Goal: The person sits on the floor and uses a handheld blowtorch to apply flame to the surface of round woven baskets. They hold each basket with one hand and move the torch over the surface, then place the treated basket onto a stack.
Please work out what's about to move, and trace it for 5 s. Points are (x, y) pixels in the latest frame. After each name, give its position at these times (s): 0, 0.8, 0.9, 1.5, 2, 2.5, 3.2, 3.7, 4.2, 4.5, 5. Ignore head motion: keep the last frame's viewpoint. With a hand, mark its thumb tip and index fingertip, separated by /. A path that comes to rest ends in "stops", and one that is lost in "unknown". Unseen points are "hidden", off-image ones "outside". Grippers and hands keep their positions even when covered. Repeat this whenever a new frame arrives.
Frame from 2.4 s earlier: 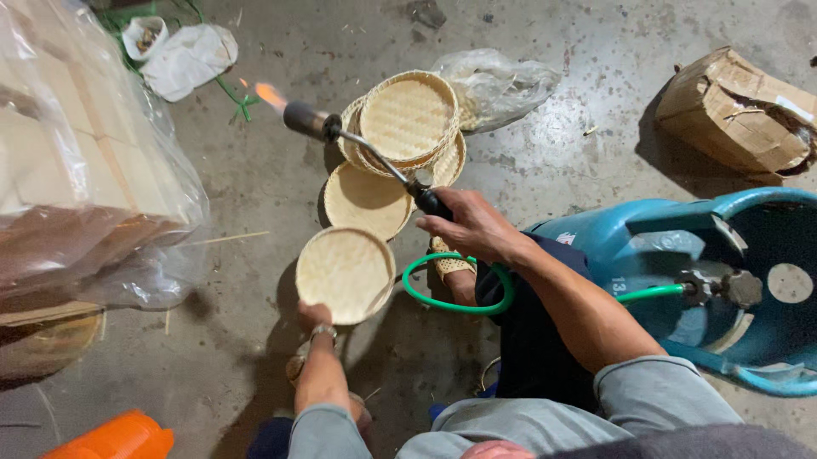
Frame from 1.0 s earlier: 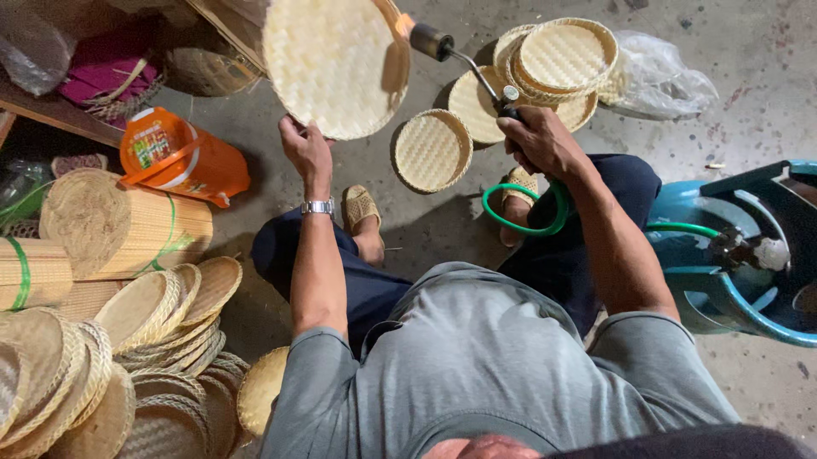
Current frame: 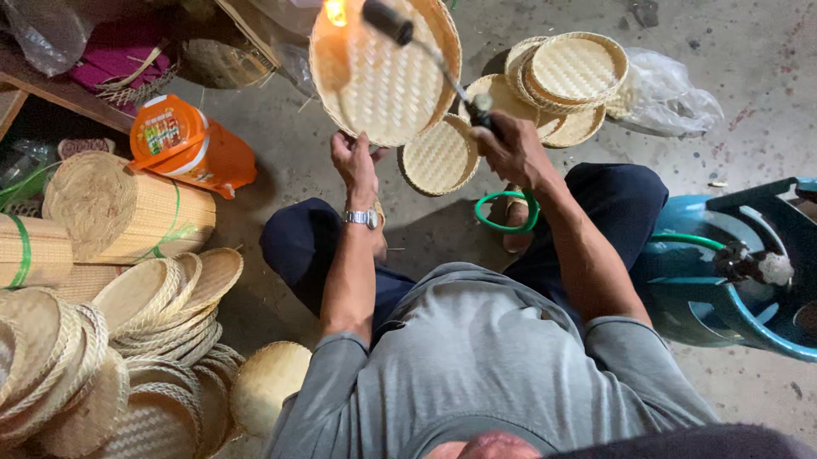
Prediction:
gas blowtorch with green hose: (440, 66) (513, 71) (515, 67) (476, 105) (509, 52) (493, 69) (491, 85) (443, 128) (422, 121) (468, 59) (477, 71)
round woven basket: (384, 66) (443, 147) (437, 141) (323, 64) (384, 95) (422, 135) (402, 91) (357, 74) (354, 74) (347, 73) (330, 66)
left hand: (363, 131)/(356, 126) (379, 110)/(371, 110) (372, 109)/(371, 115) (281, 98)/(274, 86) (321, 121)/(325, 108) (391, 124)/(385, 110) (367, 105)/(373, 92) (305, 96)/(313, 85) (290, 95)/(298, 85) (276, 96)/(282, 85) (262, 93)/(265, 73)
right hand: (480, 127)/(488, 136) (506, 123)/(529, 111) (508, 112)/(528, 107) (514, 150)/(525, 167) (494, 87)/(511, 93) (467, 115)/(493, 107) (503, 135)/(507, 149) (484, 164)/(497, 178) (471, 151)/(482, 161) (499, 108)/(509, 127) (511, 129)/(519, 144)

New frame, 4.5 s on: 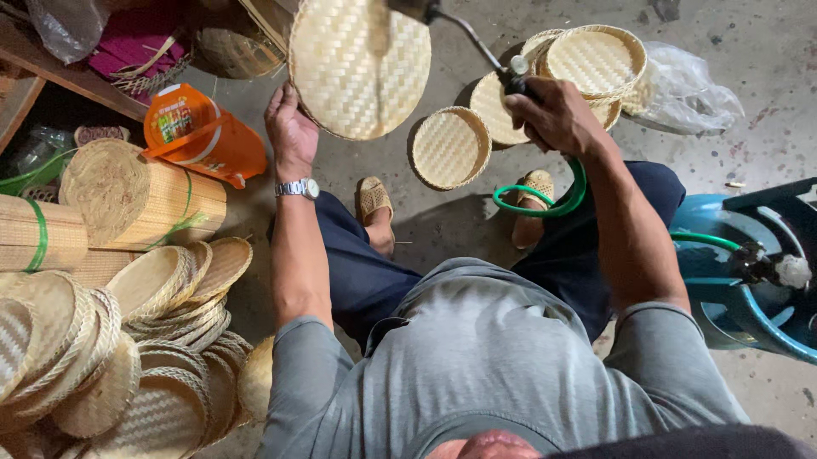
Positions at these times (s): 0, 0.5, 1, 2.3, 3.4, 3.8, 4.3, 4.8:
gas blowtorch with green hose: (483, 50) (492, 62) (470, 98) (484, 27) outside outside outside outside
round woven basket: (360, 64) (343, 57) (330, 47) hidden hidden hidden hidden hidden
round woven basket: (451, 148) (451, 148) (451, 148) (451, 148) (451, 148) (451, 148) (450, 136) (471, 132)
left hand: (288, 85)/(295, 75) (274, 83)/(278, 63) (277, 77)/(282, 63) (81, 296)/(14, 324) (413, 123)/(398, 104) (421, 129)/(400, 142) (434, 121)/(432, 137) (453, 117)/(445, 126)
right hand: (513, 101)/(522, 121) (525, 122)/(532, 138) (501, 142)/(511, 158) (503, 65)/(511, 88) (561, 30)/(566, 46) (562, 7)/(567, 21) (559, 1)/(564, 15) (553, 4)/(558, 15)

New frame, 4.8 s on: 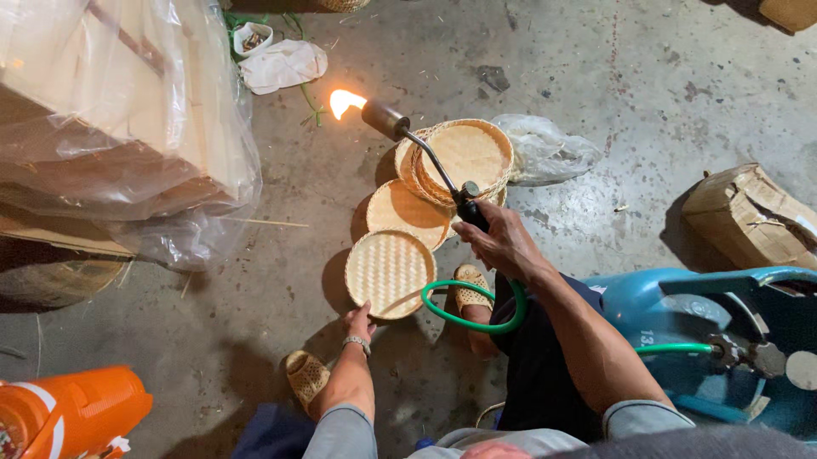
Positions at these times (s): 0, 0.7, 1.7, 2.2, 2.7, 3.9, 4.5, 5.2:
gas blowtorch with green hose: (435, 161) (428, 234) (375, 452) (421, 383) (440, 319) (415, 439) (388, 423) (392, 411)
round woven basket: (389, 274) (274, 270) (283, 314) (267, 323) (267, 320) (211, 344) (268, 329) (287, 334)
left hand: (371, 289)/(365, 296) (285, 333)/(274, 326) (258, 439)/(250, 420) (245, 449)/(238, 431) (309, 448)/(293, 427) outside/(183, 451) outside/(219, 444) outside/(223, 447)
right hand: (456, 224)/(463, 225) (469, 285)/(484, 295) outside/(460, 457) (471, 429)/(484, 422) (436, 389)/(452, 368) outside/(499, 449) (466, 445)/(467, 434) (470, 440)/(482, 428)

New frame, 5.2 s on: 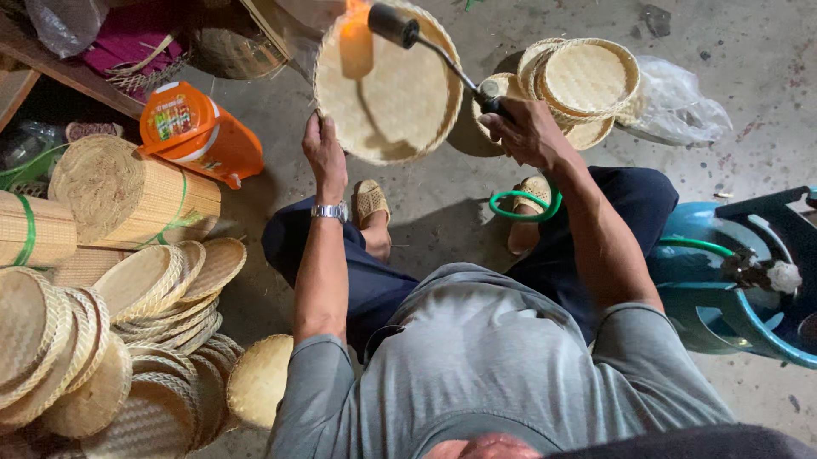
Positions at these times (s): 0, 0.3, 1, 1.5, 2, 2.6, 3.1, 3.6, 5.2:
gas blowtorch with green hose: (453, 66) (510, 61) (497, 78) (505, 78) (445, 115) (433, 110) (457, 80) (485, 72) (460, 61)
round woven basket: (388, 83) (404, 111) (420, 124) (417, 89) (379, 80) (372, 80) (349, 71) (328, 61) hidden
left hand: (326, 117)/(329, 110) (335, 132)/(338, 124) (447, 120)/(422, 102) (391, 109)/(396, 98) (344, 103)/(346, 86) (325, 109)/(327, 94) (300, 105)/(298, 85) (283, 104)/(281, 88) (126, 222)/(109, 208)
right hand: (492, 114)/(502, 128) (493, 102)/(510, 105) (471, 127)/(494, 118) (512, 131)/(511, 143) (487, 149)/(494, 170) (475, 147)/(487, 166) (497, 121)/(508, 142) (510, 109)/(518, 135) (492, 100)/(503, 125)

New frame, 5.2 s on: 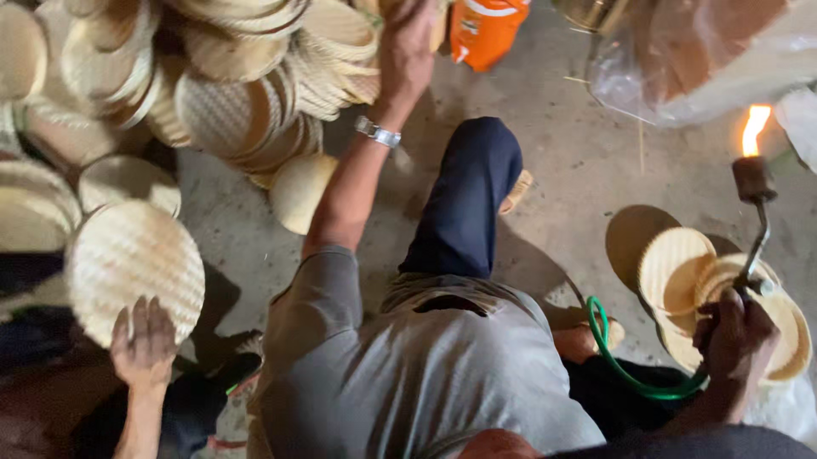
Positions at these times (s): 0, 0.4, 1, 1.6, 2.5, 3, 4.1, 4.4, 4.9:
gas blowtorch with green hose: (760, 242) (754, 230) outside outside outside outside outside stops
round woven basket: (692, 370) (692, 370) (692, 370) (692, 370) (692, 370) (692, 370) (657, 316) (683, 345) (672, 345)
stack of woven baskets: (753, 316) (753, 316) (753, 316) (753, 316) (762, 342) (670, 279) (591, 222) stops
left hand: (425, 18)/outside (281, 15)/outside (502, 105)/(512, 75) (690, 248)/(698, 224) (742, 317)/(717, 270) (654, 255)/(636, 226) (650, 291)/(643, 262) (680, 317)/(670, 311) (670, 325)/(661, 303)
right hand: (733, 294)/(706, 314) (726, 284)/(701, 301) (806, 373)/(778, 380) outside outside outside outside outside outside

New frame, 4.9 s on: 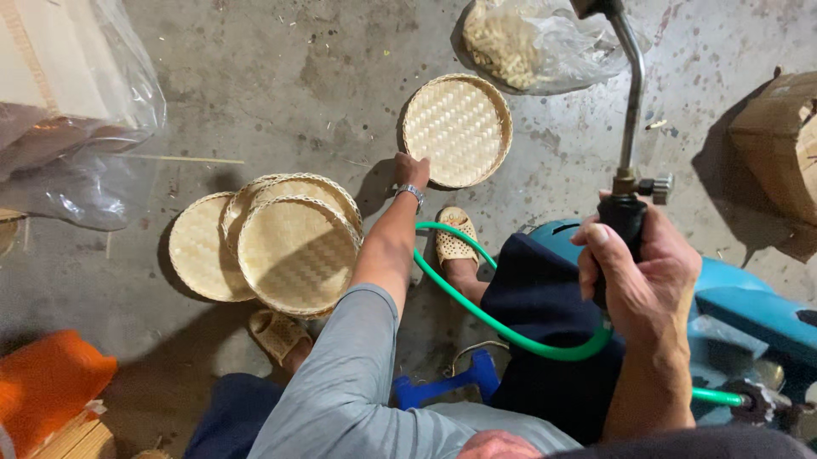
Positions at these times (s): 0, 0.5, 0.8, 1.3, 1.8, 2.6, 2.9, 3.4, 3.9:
gas blowtorch with green hose: (629, 134) (620, 144) (572, 207) (407, 378) outside outside outside outside (402, 451)
round woven basket: (456, 130) (408, 118) (275, 112) (86, 353) outside (204, 454) (196, 448) outside (209, 409)
left hand: (431, 151)/(404, 150) (391, 158)/(386, 153) (290, 191)/(284, 189) (132, 383)/(119, 364) outside outside outside/(175, 456) outside (237, 452)/(228, 435)
right hand: (599, 223)/(603, 201) (591, 236)/(591, 233) (565, 292)/(562, 298) (464, 421)/(480, 405) outside outside outside outside outside/(436, 455)

